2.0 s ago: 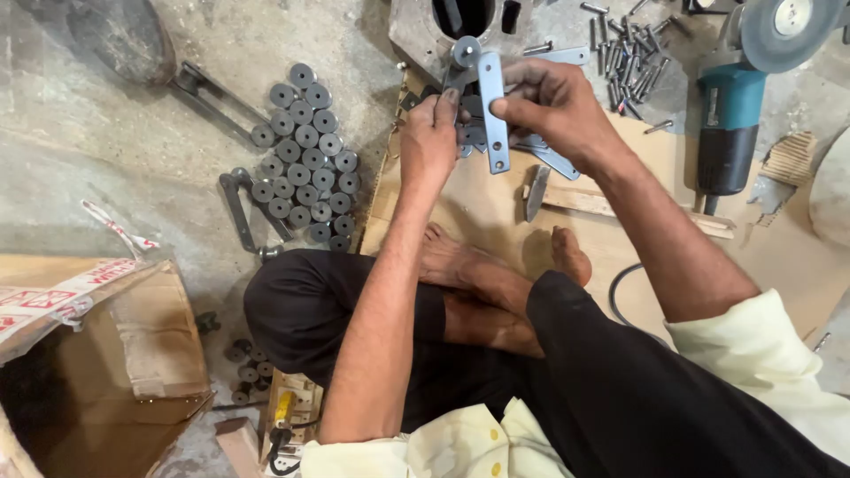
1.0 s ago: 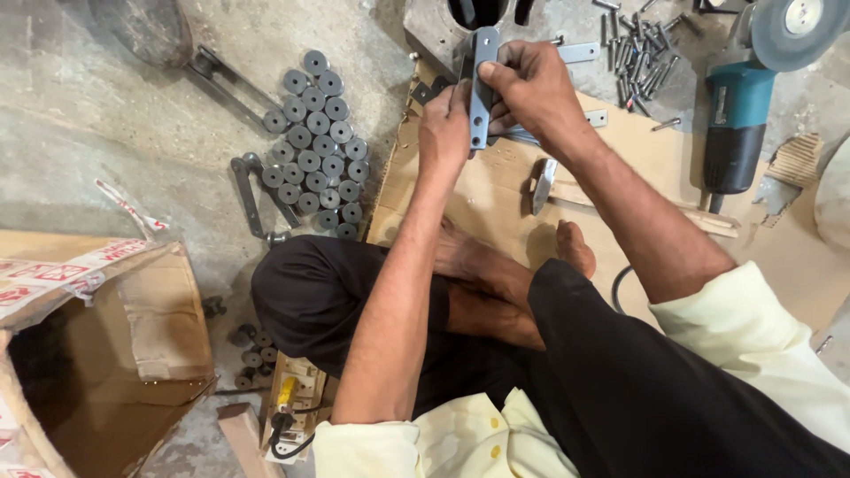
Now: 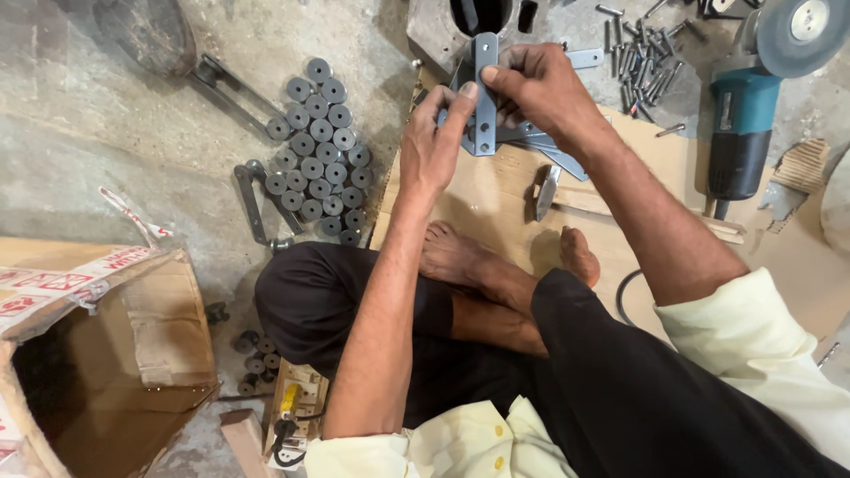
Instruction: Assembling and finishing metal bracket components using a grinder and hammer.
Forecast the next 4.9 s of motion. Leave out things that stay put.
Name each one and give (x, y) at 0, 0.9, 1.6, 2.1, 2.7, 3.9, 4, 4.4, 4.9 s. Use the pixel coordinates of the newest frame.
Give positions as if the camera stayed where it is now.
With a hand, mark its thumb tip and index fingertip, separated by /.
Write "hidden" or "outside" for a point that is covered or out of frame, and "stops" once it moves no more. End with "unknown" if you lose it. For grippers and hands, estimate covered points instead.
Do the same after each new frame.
hammer with wooden handle: (595, 203) (603, 207) (550, 67) (584, 73) (579, 73) (588, 242) stops
metal strip with pin and roller: (461, 82) (457, 81) (459, 79) (460, 76) (459, 76) (439, 75) (435, 77) (455, 81) (455, 80)
flat metal strip with holes: (486, 93) (470, 78) (472, 76) (474, 76) (474, 76) (452, 87) (449, 89) (459, 74) (461, 76)
left hand: (469, 88)/(462, 119) (474, 94)/(464, 145) (474, 96)/(464, 145) (473, 95)/(463, 142) (474, 95)/(472, 138) (417, 79)/(414, 123) (410, 78)/(410, 123) (436, 93)/(453, 112) (439, 95)/(445, 115)
right hand: (485, 71)/(490, 92) (596, 225)/(604, 195) (559, 103)/(566, 70) (583, 95)/(611, 46) (573, 98)/(603, 42) (698, 191)/(743, 180) (727, 166)/(782, 147) (726, 140)/(712, 140) (769, 109)/(699, 117)

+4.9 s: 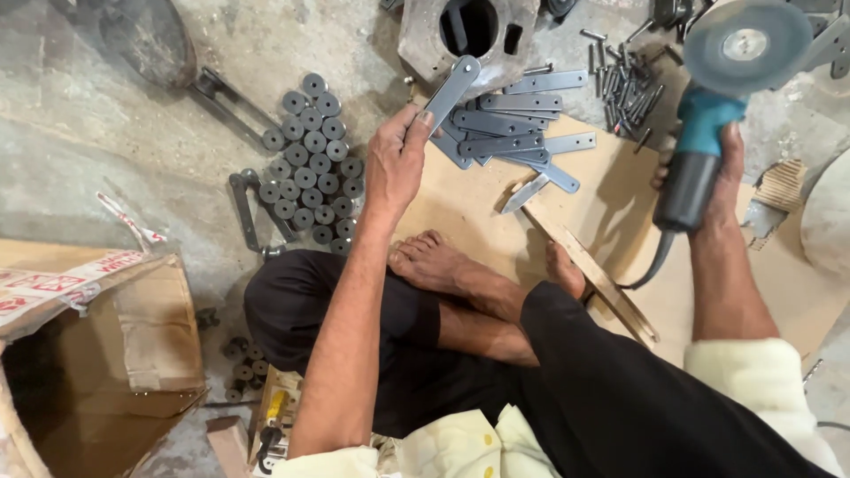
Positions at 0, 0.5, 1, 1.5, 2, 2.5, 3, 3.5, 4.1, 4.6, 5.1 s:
teal angle grinder: (715, 109) (670, 165) (623, 135) (572, 122) (571, 116) (569, 123) (569, 122) (577, 116) (567, 123) (578, 120) (575, 120)
right hand: (741, 133)/(677, 139) (707, 176)/(651, 159) (615, 152)/(651, 129) (560, 160)/(625, 120) (557, 158)/(615, 111) (552, 162)/(610, 111) (550, 159)/(607, 106) (562, 154)/(619, 109) (556, 162)/(612, 117) stops

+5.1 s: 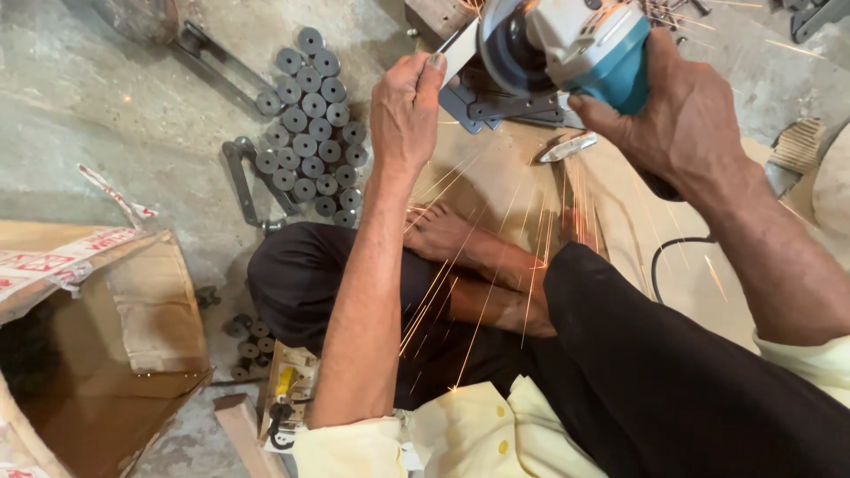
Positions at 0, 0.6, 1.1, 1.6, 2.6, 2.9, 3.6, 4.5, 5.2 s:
hammer with wooden handle: (568, 186) (568, 186) (568, 186) (568, 186) (627, 87) (718, 30) (633, 42) (578, 72) (575, 72)
teal angle grinder: (603, 60) (713, 110) (740, 144) (753, 78) stops
left hand: (435, 55)/(445, 76) (432, 65)/(450, 84) (455, 66)/(459, 96) (439, 60)/(449, 99) (441, 71)/(435, 97) (439, 71)/(432, 95) (436, 62)/(434, 97) (441, 68)/(436, 102) (445, 63)/(437, 94)
right hand: (581, 111)/(642, 57) (753, 115)/(685, 120) (701, 185)/(716, 177) (707, 122)/(760, 101) (619, 96)/(618, 75) (650, 58)/(649, 34) (585, 114)/(606, 105) (587, 101)/(595, 95) (584, 110)/(608, 79)

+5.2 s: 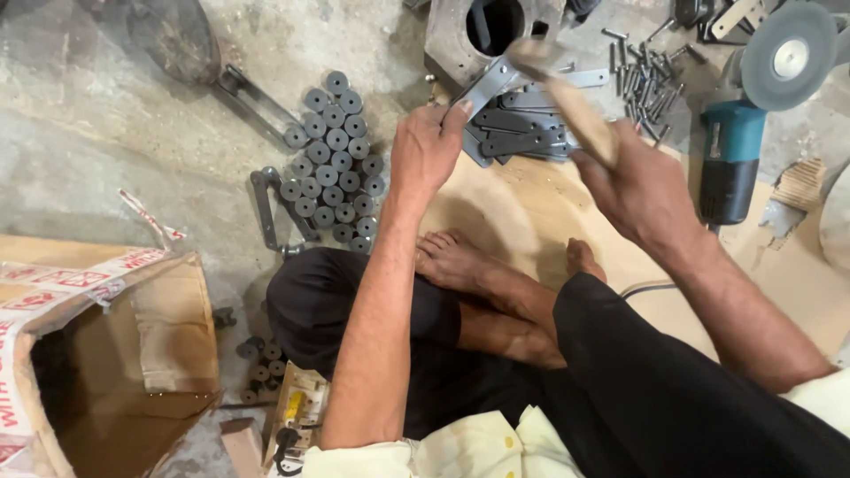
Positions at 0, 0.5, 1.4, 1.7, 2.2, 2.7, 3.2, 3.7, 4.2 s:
hammer with wooden handle: (582, 119) (612, 89) (586, 135) (607, 225) (617, 229) stops
metal strip with pin and roller: (478, 88) (476, 89) (477, 94) (463, 132) (497, 177) (496, 191) (550, 65) hidden hidden
flat metal strip with holes: (483, 90) (482, 91) (485, 98) (476, 135) (518, 187) (514, 196) (569, 75) hidden hidden
left hand: (462, 105)/(453, 131) (464, 102)/(455, 123) (468, 108)/(462, 129) (440, 144)/(460, 179) (492, 196)/(514, 202) (509, 208)/(507, 210) (475, 208)/(463, 191) (443, 207)/(443, 201) (459, 200)/(466, 194)
right hand: (591, 151)/(612, 124) (592, 139)/(612, 141) (576, 173)/(600, 164) (613, 239)/(633, 211) (526, 163)/(530, 136) (542, 170)/(529, 183) (586, 25)/(574, 27) (537, 137)/(539, 113) (513, 177)/(511, 177)

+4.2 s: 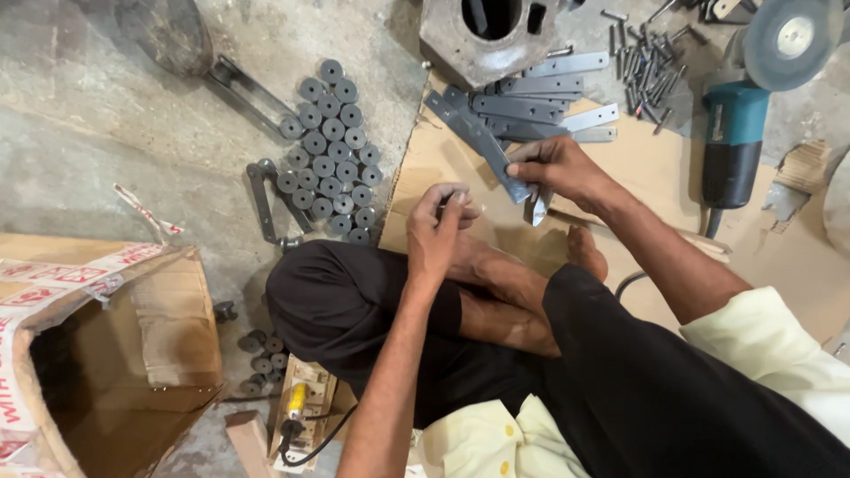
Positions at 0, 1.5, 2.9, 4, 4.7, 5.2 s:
flat metal strip with holes: (498, 162) (490, 86) (493, 75) (500, 74) (492, 68) (491, 63)
small metal pin: hidden hidden hidden (652, 100) (592, 33) (505, 28)
left hand: (459, 196)/(465, 189) (490, 81)/(506, 104) (493, 86)/(503, 111) (499, 87)/(509, 111) (491, 82)/(503, 104) (489, 79)/(501, 106)
right hand: (514, 170)/(512, 170) (547, 48)/(552, 30) (610, 53)/(617, 37) (655, 113)/(662, 103) (605, 38)/(607, 26) (512, 12)/(521, 15)

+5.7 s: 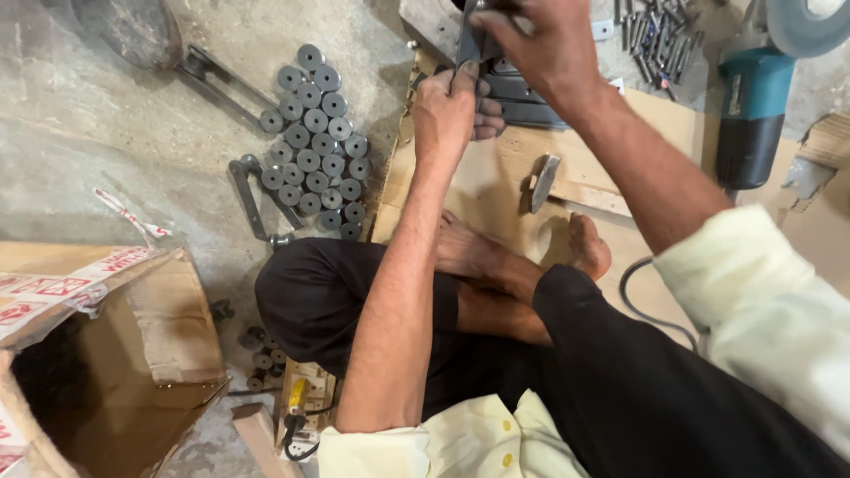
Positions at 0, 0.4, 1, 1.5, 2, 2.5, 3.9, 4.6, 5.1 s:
hammer with wooden handle: (600, 199) (604, 201) (591, 74) (541, 47) (624, 194) (610, 210) stops
flat metal strip with holes: (470, 42) (467, 42) (466, 46) (466, 44) (463, 49) (431, 52) (392, 216) (437, 169) (458, 67)
small metal pin: (479, 1) (476, 3) (473, 5) (471, 7) (470, 10) (435, 10) (398, 183) (444, 130) (472, 25)
round grey roller: hidden hidden hidden hidden hidden hidden (424, 173) (453, 124) (472, 26)
left hand: (468, 57)/(486, 86) (466, 59)/(480, 89) (465, 61)/(478, 90) (466, 59)/(479, 89) (468, 65)/(476, 92) (429, 91)/(447, 92) (367, 202)/(408, 234) (417, 138)/(456, 179) (456, 77)/(475, 92)

